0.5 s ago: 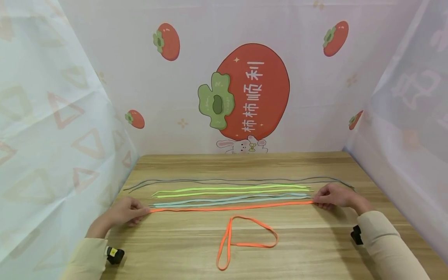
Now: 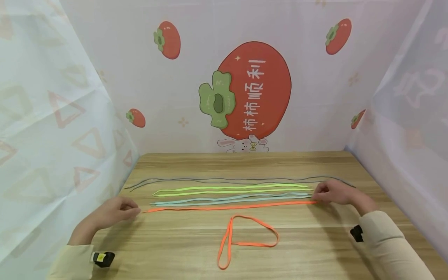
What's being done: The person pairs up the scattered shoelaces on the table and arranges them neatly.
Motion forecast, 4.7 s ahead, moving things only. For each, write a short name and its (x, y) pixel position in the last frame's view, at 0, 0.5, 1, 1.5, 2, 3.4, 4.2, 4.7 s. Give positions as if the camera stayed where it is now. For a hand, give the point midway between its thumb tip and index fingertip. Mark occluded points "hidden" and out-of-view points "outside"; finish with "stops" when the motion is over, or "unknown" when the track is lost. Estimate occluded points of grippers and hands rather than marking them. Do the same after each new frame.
orange shoelace: (230, 231) (230, 231) (230, 231) (230, 231) (228, 232) (221, 231) (211, 218) (217, 217)
left hand: (136, 213) (163, 209) (199, 211) (224, 216) (232, 219) (226, 219) (211, 219) (201, 221)
right hand: (311, 200) (284, 206) (261, 215) (246, 221) (238, 223) (242, 221) (259, 218) (269, 217)

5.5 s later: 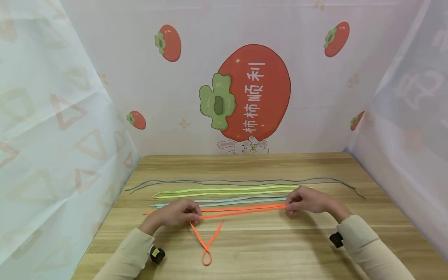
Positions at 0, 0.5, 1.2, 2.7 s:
orange shoelace: (221, 215) (227, 213) (231, 213) (233, 212)
left hand: (195, 221) (190, 222) (170, 224) (142, 220)
right hand: (285, 211) (299, 210) (312, 209) (317, 210)

